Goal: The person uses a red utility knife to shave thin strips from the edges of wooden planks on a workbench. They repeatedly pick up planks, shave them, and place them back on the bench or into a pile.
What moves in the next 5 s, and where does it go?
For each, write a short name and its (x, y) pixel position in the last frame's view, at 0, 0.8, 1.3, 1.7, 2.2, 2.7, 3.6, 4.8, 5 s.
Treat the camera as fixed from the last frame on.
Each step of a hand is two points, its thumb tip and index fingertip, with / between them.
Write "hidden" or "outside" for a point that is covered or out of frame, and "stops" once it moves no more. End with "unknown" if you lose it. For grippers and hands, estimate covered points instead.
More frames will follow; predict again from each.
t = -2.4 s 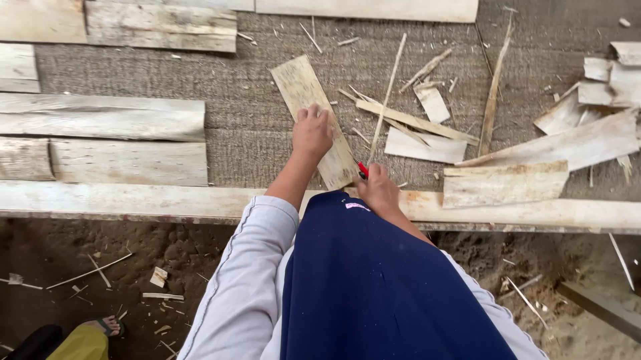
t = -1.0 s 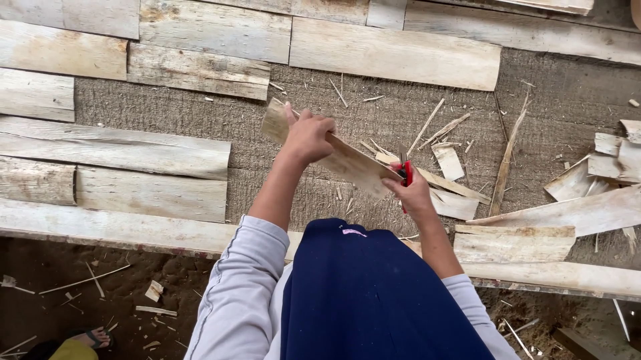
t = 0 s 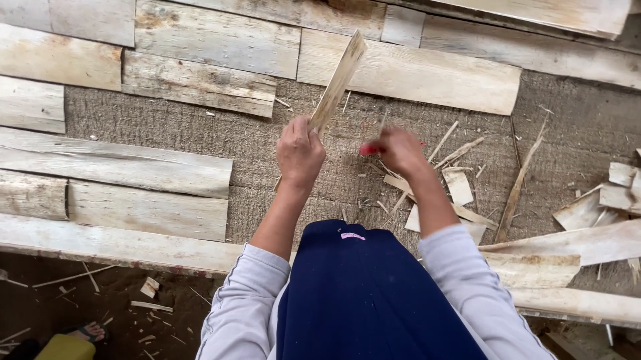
red utility knife: (373, 148) (435, 141) (422, 146) (420, 143) (416, 142) (419, 137) (418, 132) stops
short speckled veneer plank: (325, 105) (358, 138) (350, 115) (349, 111) (346, 110) stops
left hand: (314, 136)/(310, 126) (341, 146)/(345, 127) (340, 144)/(337, 114) (331, 136)/(327, 109) (330, 133)/(325, 109) stops
right hand: (381, 149)/(370, 153) (415, 139)/(425, 135) (407, 137)/(418, 137) (403, 134)/(414, 134) (401, 133)/(413, 132) (402, 132)/(420, 125) (399, 135)/(417, 124) (399, 134)/(418, 122) (399, 132)/(420, 119)

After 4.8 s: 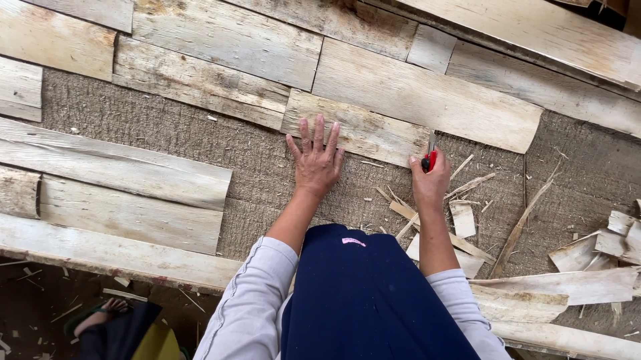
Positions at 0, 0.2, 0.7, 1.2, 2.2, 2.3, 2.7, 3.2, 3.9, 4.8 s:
red utility knife: (429, 161) (430, 161) (430, 164) (434, 165) (417, 250) (433, 256) (452, 270) (435, 270) (455, 284) (556, 305)
wide pale veneer plank: (519, 304) (519, 304) (519, 304) (519, 304) (519, 304) (519, 304) (519, 304) (519, 304) (519, 304) (545, 319)
small white veneer piece: (461, 261) (461, 261) (461, 261) (461, 261) (461, 261) (461, 261) (461, 261) (458, 275) (454, 301) (454, 301)
flat tan wood strip: (445, 233) (445, 233) (445, 233) (445, 233) (445, 233) (445, 233) (452, 248) (434, 273) (445, 290) (493, 345)
long thin wood sliver: (413, 220) (413, 220) (413, 220) (413, 220) (413, 220) (413, 220) (440, 207) (417, 206) (387, 214) (347, 199)
left hand: (343, 149)/(338, 124) (343, 149)/(339, 124) (343, 150)/(339, 125) (344, 151)/(341, 123) (378, 228)/(399, 221) (391, 230)/(404, 225) (404, 258)/(407, 241) (392, 258)/(393, 248) (414, 266)/(420, 256) (472, 273)/(474, 266)
right hand: (410, 160)/(431, 149) (411, 159)/(434, 147) (411, 164)/(431, 151) (416, 160)/(437, 149) (417, 257)/(416, 243) (433, 261)/(432, 252) (449, 283)/(457, 252) (439, 275)/(437, 269) (455, 294)/(455, 282) (554, 320)/(549, 307)

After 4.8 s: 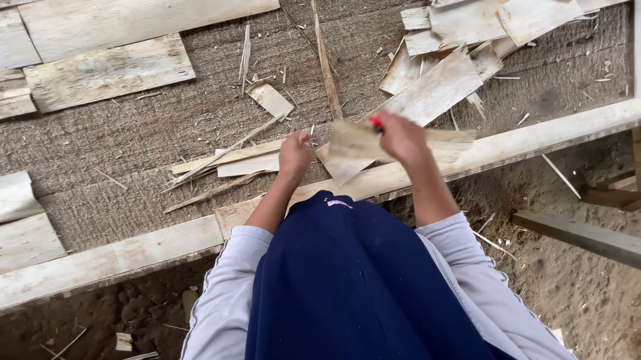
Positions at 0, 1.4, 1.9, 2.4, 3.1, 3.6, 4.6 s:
red utility knife: (378, 124) (343, 105) (271, 121) (264, 151) (251, 155) (304, 131) (348, 114)
long curved veneer plank: (421, 100) (312, 126) (240, 152) (221, 157) (215, 155) (284, 153) (232, 199)
wide pale veneer plank: (399, 147) (377, 50) stops
small white veneer piece: (250, 162) (250, 162) (250, 162) (250, 162) (250, 162) (250, 162) (323, 118)
flat tan wood strip: (235, 155) (235, 155) (235, 155) (235, 155) (235, 155) (235, 155) (273, 52)
long thin wood sliver: (225, 152) (225, 152) (225, 152) (297, 125) (305, 86) stops
left hand: (306, 144)/(311, 138) (232, 160)/(187, 134) (151, 155)/(152, 158) (135, 157)/(139, 160) (132, 160)/(137, 159) (137, 188)/(118, 185) (122, 178)/(141, 185)
right hand: (383, 139)/(377, 131) (336, 122)/(339, 117) (267, 146)/(263, 126) (260, 160)/(254, 149) (247, 175)/(247, 162) (303, 150)/(302, 141) (341, 133)/(350, 124)

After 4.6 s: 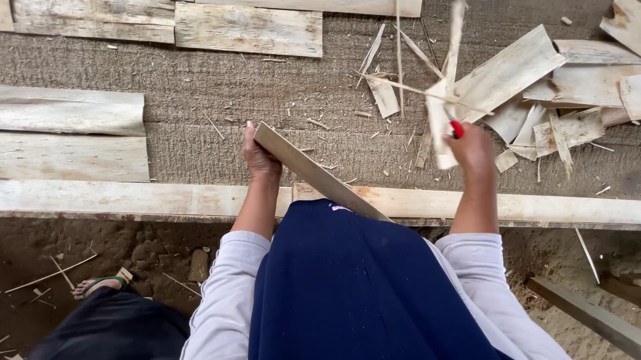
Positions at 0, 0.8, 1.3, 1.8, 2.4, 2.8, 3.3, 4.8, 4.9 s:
red utility knife: (456, 129) (302, 151) (339, 130) (367, 132) (388, 131) (333, 123) (326, 156) (342, 126) (364, 125)
long curved veneer plank: (319, 174) (254, 170) (251, 162) (256, 164) (261, 164) (268, 165) (277, 162) (247, 124) (241, 123)
small white veneer piece: (441, 125) (268, 121) (316, 101) (364, 116) (383, 115) (319, 112) (303, 144) (443, 116) (443, 116)
flat tan wood strip: (454, 50) (364, 82) stops
left hand: (250, 122)/(261, 134) (187, 119)/(197, 143) (188, 107)/(196, 129) (189, 107)/(199, 128) (196, 106)/(203, 128) (199, 109)/(207, 125) (204, 110)/(212, 123) (219, 132)/(221, 133) (206, 137)/(209, 138)
right hand: (443, 144)/(453, 139) (305, 161)/(302, 150) (331, 137)/(339, 134) (359, 145)/(361, 139) (380, 142)/(382, 134) (329, 136)/(326, 126) (323, 173)/(321, 166) (330, 140)/(335, 116) (342, 137)/(363, 114)

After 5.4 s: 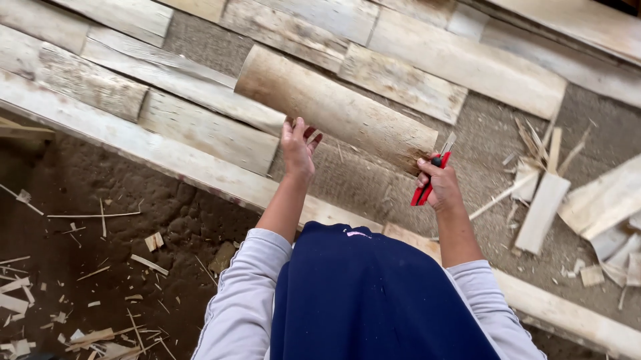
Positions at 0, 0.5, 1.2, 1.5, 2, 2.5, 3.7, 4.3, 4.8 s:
red utility knife: (433, 171) (349, 105) (331, 98) (331, 98) (334, 99) (333, 93) (335, 93) (338, 97) (340, 100)
long curved veneer plank: (337, 108) (261, 48) (246, 47) (246, 47) (245, 48) (243, 47) (243, 49) (240, 47) (245, 53)
left hand: (300, 120)/(294, 115) (273, 93)/(252, 72) (270, 84)/(255, 63) (271, 85)/(255, 64) (271, 85)/(256, 64) (269, 83)/(254, 62) (270, 83)/(253, 60) stops
right hand: (417, 161)/(428, 157) (335, 93)/(346, 90) (319, 87)/(329, 84) (319, 87)/(329, 84) (322, 88)/(332, 83) (321, 88)/(329, 84) (323, 94)/(330, 91) (325, 97)/(333, 92) (326, 96)/(334, 97)

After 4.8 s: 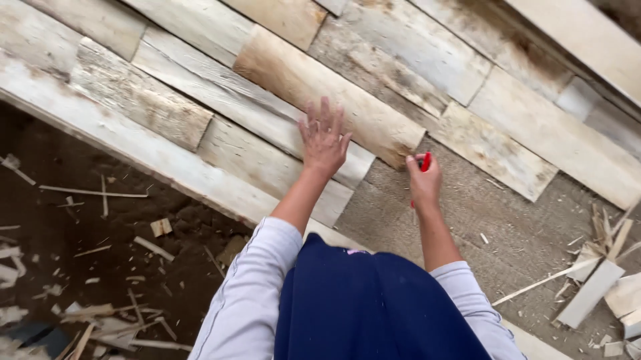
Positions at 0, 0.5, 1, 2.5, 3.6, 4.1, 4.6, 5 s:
red utility knife: (425, 165) (422, 158) (418, 159) (393, 160) (403, 164) (432, 178) (416, 140) (404, 164)
long curved veneer plank: (330, 96) (330, 94) (330, 94) (327, 91) (346, 112) (348, 108) (341, 101) (337, 98)
left hand: (351, 135)/(341, 107) (342, 106)/(333, 76) (345, 110)/(335, 76) (374, 140)/(355, 96) (374, 140)/(355, 94) (375, 141)/(357, 93) (376, 139)/(362, 90) (377, 140)/(365, 91)
right hand: (410, 157)/(417, 157) (405, 150)/(413, 154) (407, 147)/(413, 151) (388, 166)/(396, 162) (401, 174)/(412, 168) (431, 187)/(442, 186) (411, 148)/(423, 147) (398, 169)/(408, 172)

